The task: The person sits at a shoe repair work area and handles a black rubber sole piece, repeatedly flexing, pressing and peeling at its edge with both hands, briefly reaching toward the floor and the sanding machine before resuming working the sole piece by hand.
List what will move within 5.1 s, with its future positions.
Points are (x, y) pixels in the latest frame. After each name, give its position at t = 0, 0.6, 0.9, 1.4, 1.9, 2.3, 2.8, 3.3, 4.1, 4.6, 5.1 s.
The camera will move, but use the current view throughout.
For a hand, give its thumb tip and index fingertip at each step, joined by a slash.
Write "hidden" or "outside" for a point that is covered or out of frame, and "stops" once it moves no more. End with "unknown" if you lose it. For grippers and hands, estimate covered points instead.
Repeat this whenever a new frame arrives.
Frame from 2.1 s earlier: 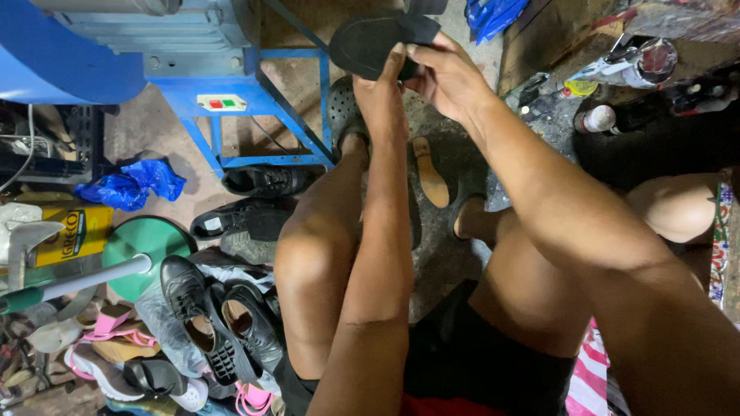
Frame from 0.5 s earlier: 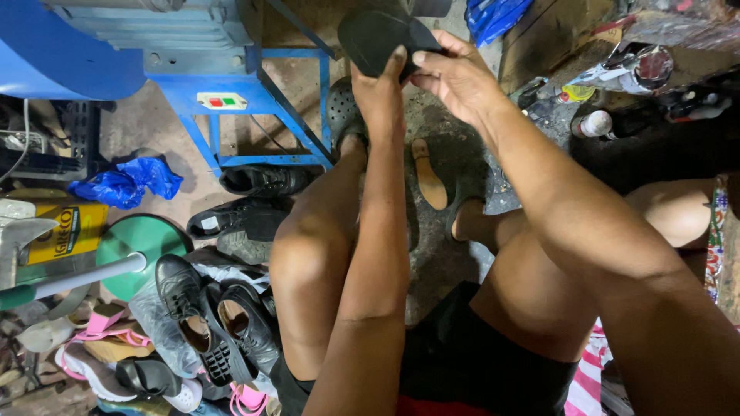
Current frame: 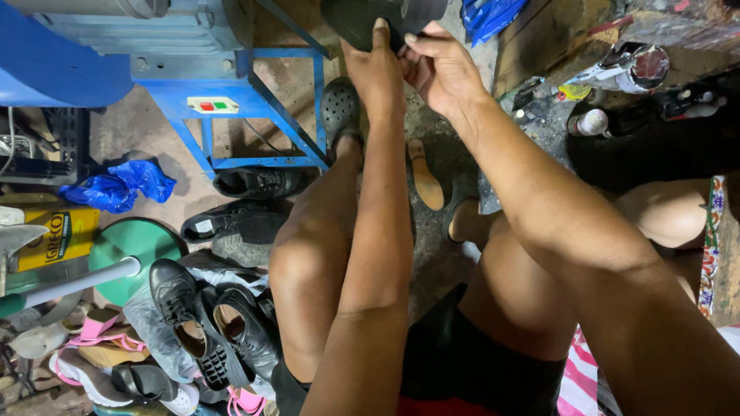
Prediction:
black rubber sole piece: (367, 21) (377, 27) (380, 31) (371, 27) (376, 34) (377, 39) (367, 36) (380, 47) (376, 22) (375, 28) (377, 21)
left hand: (378, 14)/(358, 4) (389, 29)/(378, 24) (392, 35)/(380, 25) (386, 23)/(370, 19) (390, 39)/(377, 34) (393, 45)/(379, 38) (380, 38)/(363, 34) (390, 43)/(373, 36) (379, 18)/(379, 20) (387, 31)/(392, 30) (389, 25)/(387, 23)
right hand: (407, 36)/(409, 25) (417, 48)/(413, 24) (417, 49)/(419, 43) (413, 28)/(420, 21) (417, 45)/(412, 22) (419, 52)/(412, 28) (406, 39)/(407, 31) (417, 42)/(418, 38) (400, 34)/(405, 23) (411, 49)/(417, 37) (412, 40)/(422, 35)

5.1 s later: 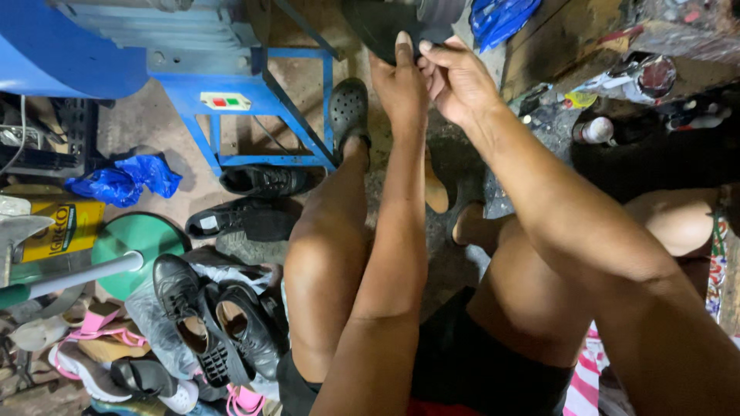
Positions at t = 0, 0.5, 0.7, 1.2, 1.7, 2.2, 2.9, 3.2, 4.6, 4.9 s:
black rubber sole piece: (390, 23) (392, 36) (394, 34) (392, 25) (397, 32) (389, 39) (378, 34) (381, 38) (393, 36) (398, 43)
left hand: (402, 28)/(400, 25) (398, 48)/(391, 40) (408, 46)/(399, 38) (398, 14)/(392, 7) (408, 35)/(401, 30) (398, 46)/(386, 37) (404, 42)/(397, 30) (402, 41)/(401, 31) (418, 50)/(409, 33) (422, 64)/(408, 47)
right hand: (424, 43)/(434, 38) (435, 51)/(428, 37) (428, 54)/(422, 36) (421, 38)/(422, 22) (430, 53)/(429, 20) (430, 58)/(420, 41) (424, 38)/(426, 37) (424, 40)/(424, 38) (431, 42)/(427, 25) (435, 50)/(431, 33)

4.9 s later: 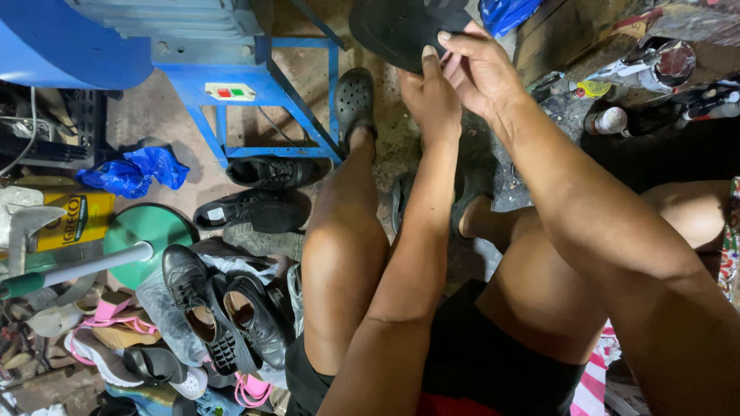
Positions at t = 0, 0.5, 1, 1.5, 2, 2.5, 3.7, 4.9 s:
black rubber sole piece: (405, 30) (403, 33) (401, 14) (404, 19) (401, 14) (408, 33) (407, 22) (394, 15)
left hand: (429, 52)/(415, 35) (418, 39)/(404, 30) (401, 15)/(411, 20) (407, 23)/(416, 25) (405, 13)/(407, 15) (408, 42)/(404, 38) (404, 24)/(414, 22) (401, 17)/(396, 4)
right hand: (443, 37)/(438, 20) (446, 39)/(437, 28) (434, 27)/(431, 16) (437, 31)/(433, 11) (436, 22)/(434, 10) (442, 33)/(437, 23) (435, 41)/(435, 5) (430, 32)/(433, 19)

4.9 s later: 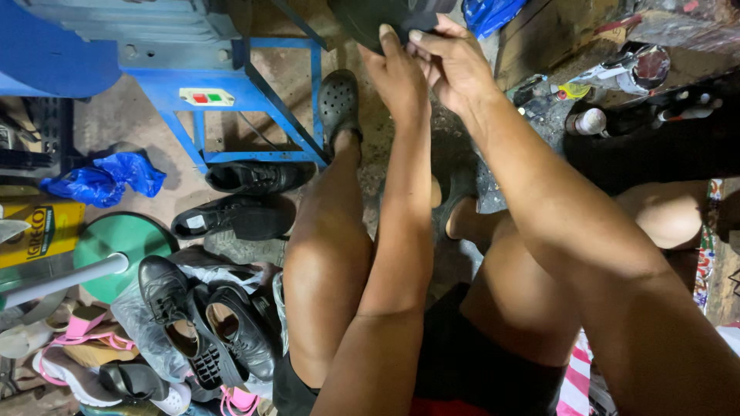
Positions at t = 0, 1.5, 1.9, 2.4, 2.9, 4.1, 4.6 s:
black rubber sole piece: (377, 17) (373, 32) (392, 33) (396, 27) (395, 34) (402, 39) (400, 31)
left hand: (384, 20)/(379, 6) (388, 37)/(380, 25) (389, 35)/(386, 23) (393, 23)/(415, 53) (391, 39)/(394, 36) (398, 47)/(396, 38) (395, 33)/(395, 23)
right hand: (414, 35)/(417, 22) (420, 40)/(427, 37) (416, 45)/(413, 17) (420, 43)/(416, 10) (410, 45)/(403, 14) (419, 45)/(417, 17) (419, 34)/(419, 7)

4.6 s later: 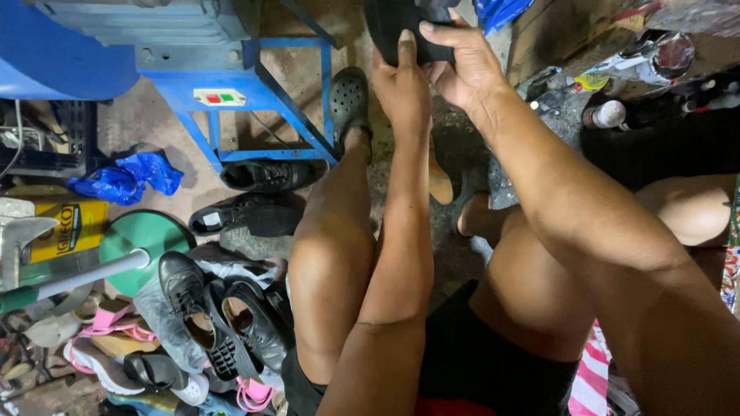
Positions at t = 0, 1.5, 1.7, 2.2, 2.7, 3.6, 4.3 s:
black rubber sole piece: (408, 27) (399, 21) (404, 26) (411, 35) (408, 33) (411, 49) (406, 29)
left hand: (403, 28)/(403, 18) (396, 25)/(392, 18) (398, 32)/(397, 26) (408, 48)/(411, 40) (400, 44)/(402, 37) (405, 63)/(406, 60) (400, 37)/(392, 31)
right hand: (428, 29)/(428, 2) (422, 31)/(422, 2) (423, 33)/outside (431, 45)/outside (420, 33)/(417, 6) (440, 39)/(429, 22) (425, 32)/outside

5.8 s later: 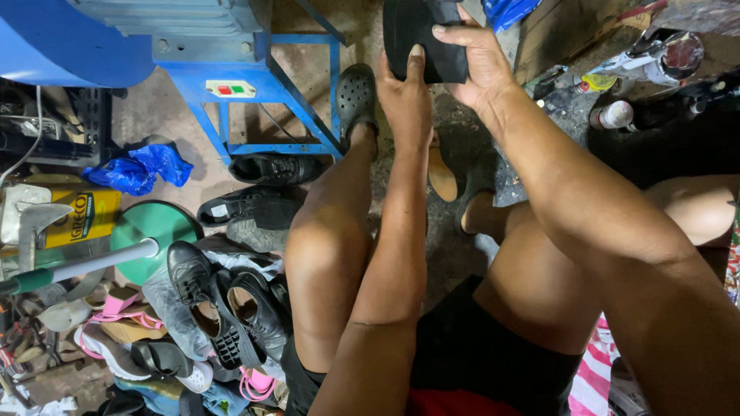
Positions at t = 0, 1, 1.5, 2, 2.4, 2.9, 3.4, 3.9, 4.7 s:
black rubber sole piece: (424, 38) (424, 33) (453, 41) (470, 102) (517, 132) (540, 151) (540, 149) (499, 122) (429, 56)
green standing fan: (76, 269) (76, 269) (76, 269) (76, 269) (13, 263) (7, 272) (22, 279) (66, 273) (66, 273)
left hand: (416, 48)/(410, 35) (414, 40)/(407, 28) (420, 55)/(384, 50) (195, 254)/(213, 249) (64, 254)/(47, 252) (64, 259)/(53, 263) (48, 260)/(45, 271) (85, 255)/(96, 263) (420, 54)/(409, 41)
right hand: (439, 31)/outside (435, 26)/outside (474, 64)/(453, 26) (470, 122)/(463, 105) (505, 151)/(502, 135) (525, 167)/(523, 152) (529, 162)/(528, 149) (509, 125)/(518, 91) (440, 64)/(429, 28)

